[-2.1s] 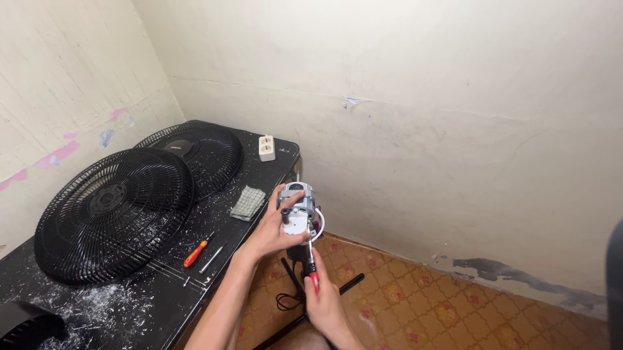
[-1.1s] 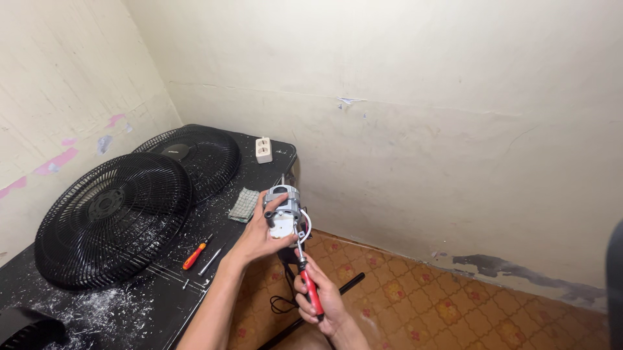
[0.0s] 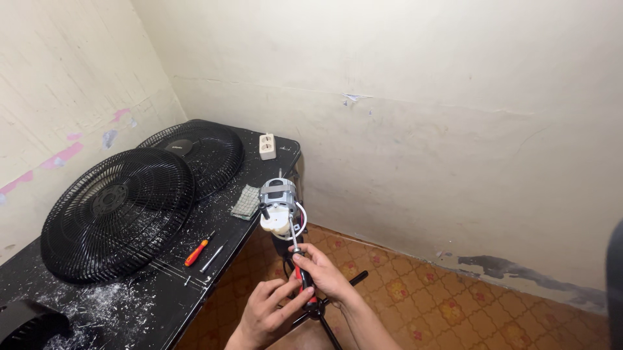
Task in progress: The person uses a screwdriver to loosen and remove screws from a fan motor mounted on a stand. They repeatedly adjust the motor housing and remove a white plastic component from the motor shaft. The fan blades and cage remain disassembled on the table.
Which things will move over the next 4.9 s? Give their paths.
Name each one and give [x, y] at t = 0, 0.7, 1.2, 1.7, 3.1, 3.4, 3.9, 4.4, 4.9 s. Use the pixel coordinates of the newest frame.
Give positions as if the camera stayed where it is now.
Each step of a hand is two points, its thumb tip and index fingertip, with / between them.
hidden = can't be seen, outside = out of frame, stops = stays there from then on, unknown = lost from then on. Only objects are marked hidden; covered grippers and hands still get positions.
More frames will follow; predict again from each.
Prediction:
red and black screwdriver: [301, 267] [297, 262] [295, 264] [297, 265] [314, 254] [307, 270] [304, 265] [308, 261] [303, 279]
left hand: [302, 308]/[309, 290] [302, 309]/[307, 295] [304, 307]/[301, 296] [308, 313]/[299, 293] [282, 188]/[288, 183] [281, 190]/[283, 185] [278, 189]/[283, 188] stops
right hand: [298, 254]/[289, 251] [297, 248]/[292, 250] [299, 249]/[287, 247] [300, 257]/[283, 270] [314, 265]/[324, 262] [306, 264]/[300, 253] [300, 269]/[301, 241] [308, 281]/[305, 244] [309, 272]/[300, 252]

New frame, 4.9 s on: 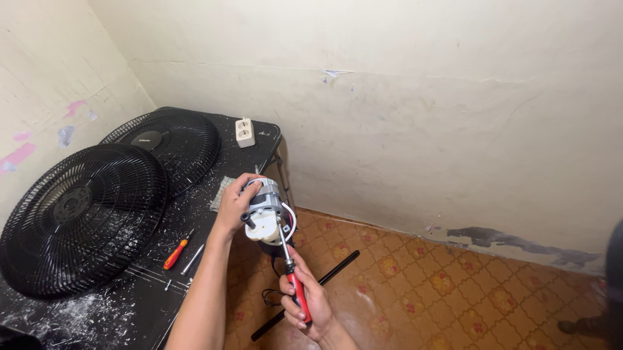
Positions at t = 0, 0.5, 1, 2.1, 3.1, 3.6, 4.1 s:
red and black screwdriver: [294, 277] [296, 277] [296, 274] [309, 271] [184, 275] [167, 233] [178, 237]
left hand: [258, 184]/[265, 182] [257, 183]/[265, 181] [257, 183]/[264, 181] [231, 213]/[227, 215] [178, 300]/[173, 287] [166, 246]/[155, 242] [175, 249]/[165, 242]
right hand: [300, 269]/[289, 247] [303, 268]/[290, 246] [298, 266]/[288, 243] [300, 275]/[306, 261] [325, 237]/[330, 231] [298, 251]/[301, 224] [288, 254]/[287, 230]

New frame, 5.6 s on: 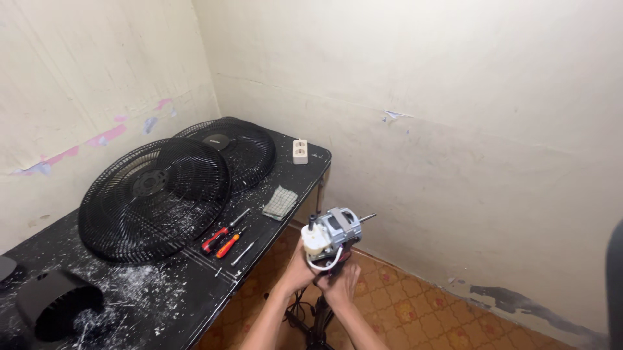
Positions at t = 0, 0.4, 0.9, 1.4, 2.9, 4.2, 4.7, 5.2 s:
fan motor on black stand: [330, 233] [295, 232] [345, 232] [363, 222] [353, 221] [347, 224] stops
left hand: [333, 259]/[320, 232] [314, 266]/[306, 247] [353, 260]/[338, 239] [364, 255]/[353, 236] [340, 244]/[334, 240] [334, 243]/[340, 242] [325, 250]/[334, 242] [335, 243]/[340, 243]
right hand: [317, 269]/[334, 250] [337, 264]/[343, 246] [387, 233]/[388, 219] [354, 229]/[350, 204] [331, 235]/[348, 201] [338, 222]/[343, 204] stops

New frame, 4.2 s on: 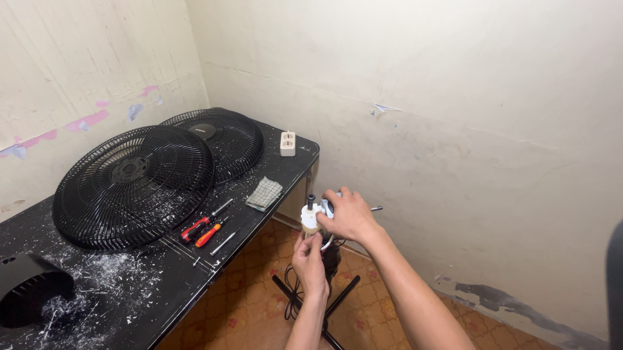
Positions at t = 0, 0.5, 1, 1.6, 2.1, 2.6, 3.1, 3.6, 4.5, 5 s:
left hand: [316, 235]/[322, 234] [306, 243]/[316, 235] [317, 236]/[322, 236] [317, 237]/[322, 238] [318, 235]/[323, 236] [322, 235]/[326, 238] [327, 236]/[330, 237] [322, 240]/[325, 235] [258, 254]/[255, 256] [210, 244]/[203, 237]
right hand: [320, 214]/[327, 197] [319, 214]/[325, 197] [319, 218]/[325, 196] [321, 220]/[324, 198] [320, 219]/[325, 198] [325, 228]/[323, 197] [327, 220]/[330, 198] [325, 221]/[327, 200] [327, 215]/[330, 197] [328, 215]/[330, 197]

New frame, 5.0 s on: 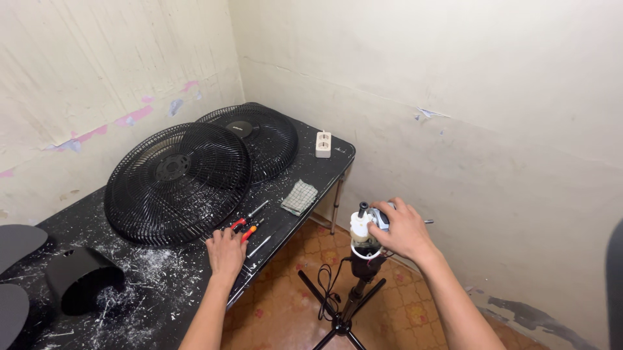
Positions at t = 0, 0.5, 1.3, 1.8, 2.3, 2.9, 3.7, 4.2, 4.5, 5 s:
small orange and red screwdriver: [250, 231] [311, 248] [346, 253] [346, 251] [349, 254] [344, 259] hidden hidden hidden [348, 259]
left hand: [246, 241]/[240, 234] [299, 256]/[300, 244] [333, 261]/[335, 248] [334, 262]/[336, 248] [340, 262]/[344, 246] [338, 263]/[341, 250] [351, 265]/[356, 244] [350, 265]/[356, 244] [351, 265]/[356, 244] [352, 262]/[346, 249]

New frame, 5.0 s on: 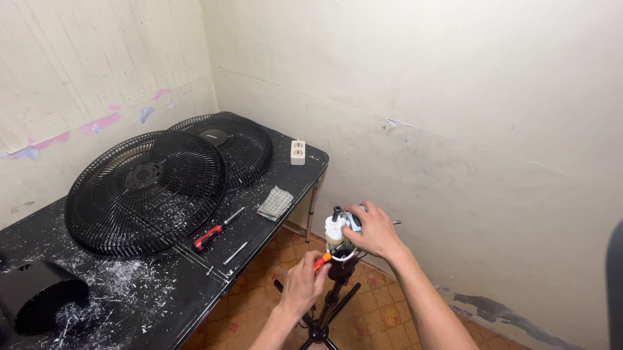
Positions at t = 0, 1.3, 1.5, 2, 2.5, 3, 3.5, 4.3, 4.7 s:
small orange and red screwdriver: [324, 259] [319, 256] [319, 260] [321, 259] [320, 258] [320, 260] [320, 263] [295, 270] [230, 244]
left hand: [328, 263]/[322, 250] [317, 263]/[312, 252] [318, 265]/[312, 255] [320, 265]/[316, 255] [319, 260]/[316, 256] [324, 257]/[321, 255] [329, 261]/[326, 252] [300, 269]/[297, 258] [233, 248]/[223, 229]

